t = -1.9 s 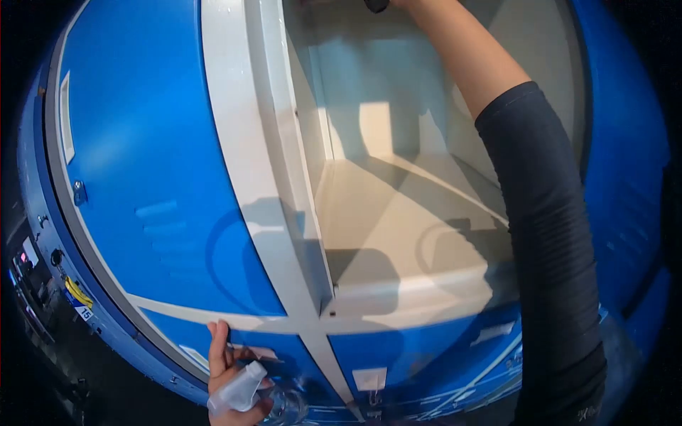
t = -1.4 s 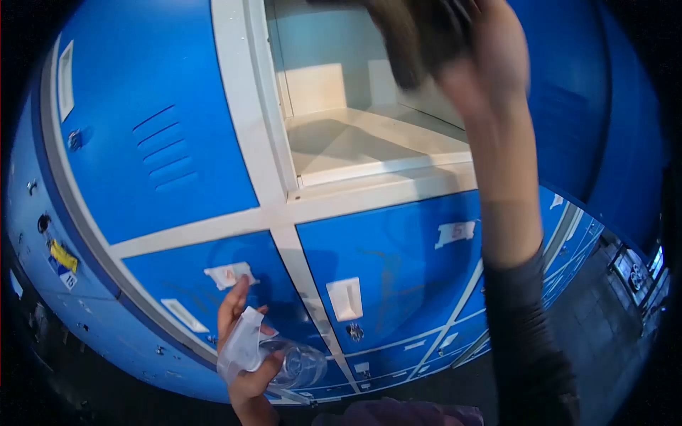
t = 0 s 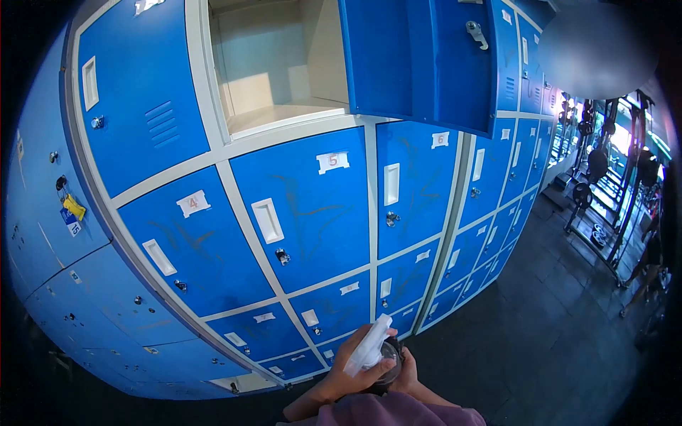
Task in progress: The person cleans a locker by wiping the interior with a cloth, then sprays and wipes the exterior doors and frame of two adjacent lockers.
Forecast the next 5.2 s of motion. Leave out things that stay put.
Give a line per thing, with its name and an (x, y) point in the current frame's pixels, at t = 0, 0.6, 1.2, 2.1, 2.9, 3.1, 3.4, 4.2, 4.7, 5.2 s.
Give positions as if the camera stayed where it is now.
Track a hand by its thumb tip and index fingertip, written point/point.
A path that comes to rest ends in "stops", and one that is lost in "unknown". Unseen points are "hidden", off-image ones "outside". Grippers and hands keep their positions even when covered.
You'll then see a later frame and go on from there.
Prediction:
clear spray bottle with white trigger: (379, 354) (281, 243) (250, 238) (225, 259) (232, 265) stops
dark gray cleaning cloth: (399, 349) (377, 346) (448, 211) (302, 113) (291, 104) (289, 106) (287, 108) (279, 131) (262, 120) (246, 119)
left hand: (397, 362)/(389, 328) (294, 216)/(283, 174) (256, 219)/(251, 189) (236, 262)/(233, 247) (245, 265)/(243, 252) (246, 267)/(243, 254) (244, 273)/(241, 259) (243, 264)/(243, 248) (245, 275)/(242, 260) (243, 273)/(246, 254)
right hand: (398, 346)/(372, 342) (402, 331)/(382, 329) (474, 245)/(445, 214) (295, 109)/(292, 109) (287, 101)/(294, 100) (283, 102)/(290, 102) (270, 106)/(284, 102) (255, 119)/(254, 117) (247, 119)/(253, 119) (238, 117)/(239, 117)

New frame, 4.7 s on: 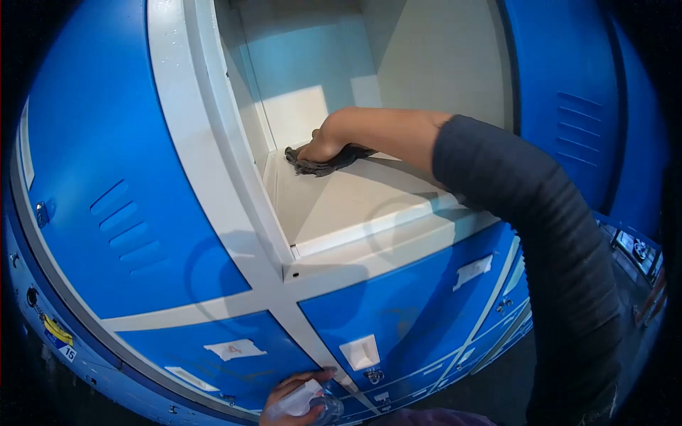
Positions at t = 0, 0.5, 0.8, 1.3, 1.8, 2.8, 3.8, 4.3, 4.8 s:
dark gray cleaning cloth: (325, 163) (296, 158) (293, 167) (323, 208) (356, 236) (305, 156) (394, 234) (304, 176) (302, 155)
left hand: (323, 408)/(318, 393) (318, 401)/(320, 378) (316, 400)/(323, 378) (327, 405)/(322, 390) (327, 409)/(324, 393) (318, 391)/(318, 364) (321, 411)/(317, 393) (318, 405)/(320, 375) (318, 393)/(321, 367)
right hand: (301, 164)/(308, 160) (284, 157)/(284, 153) (280, 165)/(274, 161) (281, 211)/(269, 194) (316, 228)/(297, 206) (291, 153)/(290, 153) (360, 227)/(318, 200) (279, 172)/(280, 167) (289, 150)/(294, 145)

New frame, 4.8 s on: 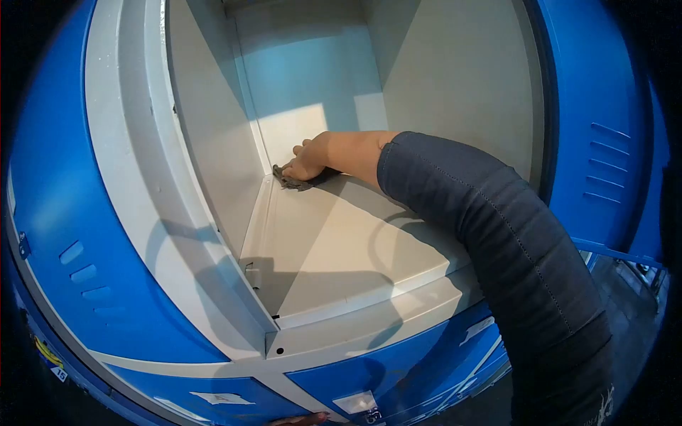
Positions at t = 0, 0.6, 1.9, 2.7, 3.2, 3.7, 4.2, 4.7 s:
dark gray cleaning cloth: (300, 180) (373, 158) outside outside (602, 373) (365, 361) (500, 303) (330, 358)
left hand: outside/(315, 408) outside/(313, 425) outside (527, 399)/(526, 367) outside outside outside outside
right hand: (286, 175)/(293, 169) (369, 152)/(379, 145) outside outside (615, 367)/(610, 341) (305, 376)/(308, 352) (497, 286)/(514, 251) (259, 375)/(276, 357)

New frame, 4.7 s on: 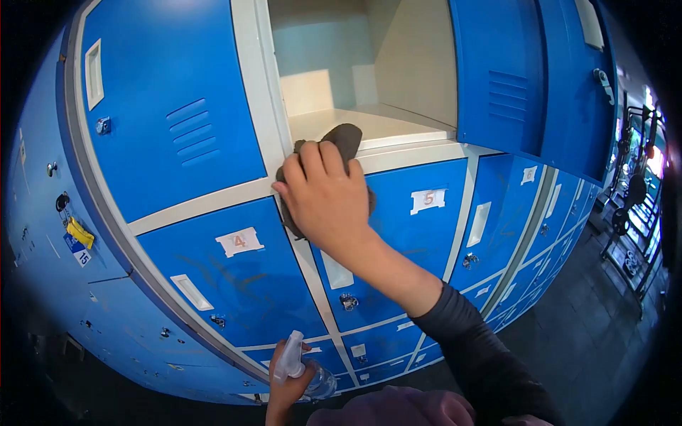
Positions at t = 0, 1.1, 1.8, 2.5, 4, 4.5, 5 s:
clear spray bottle with white trigger: (307, 372) (321, 381) (318, 384) (307, 389) (312, 389) (306, 305) outside
dark gray cleaning cloth: (323, 170) (366, 176) (328, 180) (304, 187) (303, 179) (438, 170) (534, 105)
left hand: (315, 364)/(301, 341) (331, 374)/(321, 349) (326, 375)/(312, 351) (315, 382)/(300, 359) (320, 382)/(306, 357) (322, 282)/(305, 200) outside
right hand: (280, 186)/(295, 165) (353, 161)/(368, 145) (313, 171)/(328, 160) (284, 172)/(299, 164) (279, 172)/(298, 162) (448, 141)/(446, 144) (563, 80)/(534, 66)

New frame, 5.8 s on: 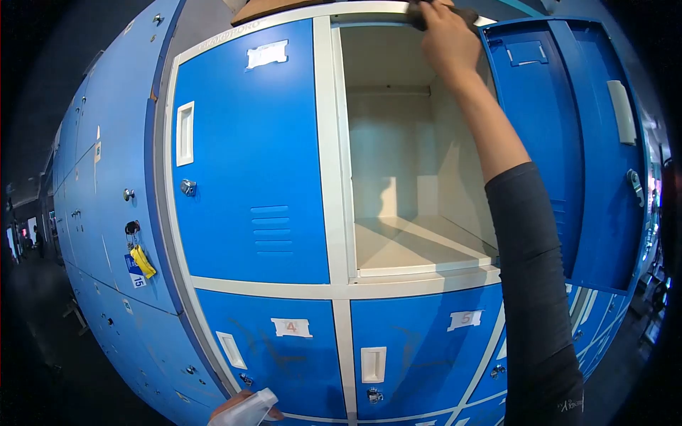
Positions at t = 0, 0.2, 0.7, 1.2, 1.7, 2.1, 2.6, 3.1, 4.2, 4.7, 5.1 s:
clear spray bottle with white trigger: (247, 411) (246, 407) (274, 401) (269, 403) (277, 405) (273, 408) (305, 401) (297, 407) (293, 404) (292, 404) (298, 402)
dark gray cleaning cloth: (435, 14) (354, 14) (460, 23) (361, 27) (448, 36) (392, 34) (389, 31) (436, 55) (455, 65) (345, 39) (349, 41)
left hand: outside/(269, 394) outside/(264, 388) (295, 422)/(291, 386) (285, 424)/(280, 388) (294, 425)/(287, 391) outside/(284, 394) (326, 420)/(318, 385) (316, 424)/(308, 391) (308, 424)/(303, 391) (307, 423)/(303, 392) (311, 420)/(308, 388)
right hand: (423, 27)/(426, 6) (345, 27)/(334, 9) (459, 36)/(457, 19) (355, 47)/(343, 28) (452, 43)/(453, 34) (392, 37)/(398, 37) (395, 32)/(401, 28) (430, 44)/(435, 57) (452, 48)/(459, 49) (359, 37)/(364, 33) (453, 50)/(457, 49)

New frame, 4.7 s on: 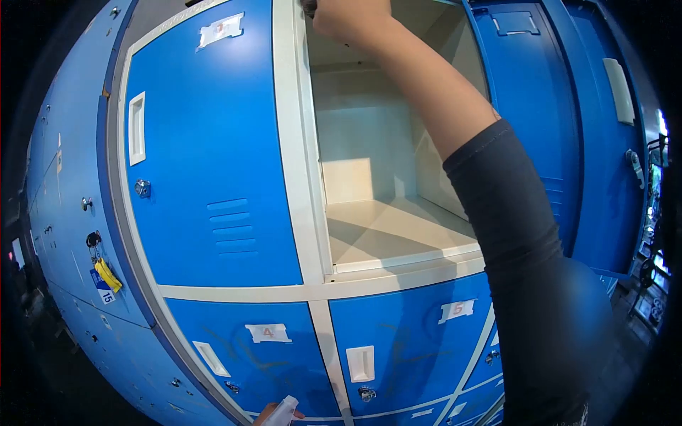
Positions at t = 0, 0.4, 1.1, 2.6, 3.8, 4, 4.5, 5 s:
clear spray bottle with white trigger: (281, 414) (287, 411) (276, 417) outside outside outside outside outside
dark gray cleaning cloth: (309, 7) (314, 9) (324, 11) (321, 139) (348, 190) (348, 237) (349, 221) (350, 207)
left hand: outside/(291, 401) outside/(295, 396) outside/(282, 402) outside/(282, 410) outside/(277, 415) outside/(280, 414) outside/(281, 415) outside/(287, 414)
right hand: (326, 4)/outside (432, 19)/(436, 19) (325, 4)/(332, 5) (345, 153)/(325, 129) (351, 219)/(343, 205) (357, 258)/(339, 244) (315, 10)/outside (350, 235)/(338, 212)

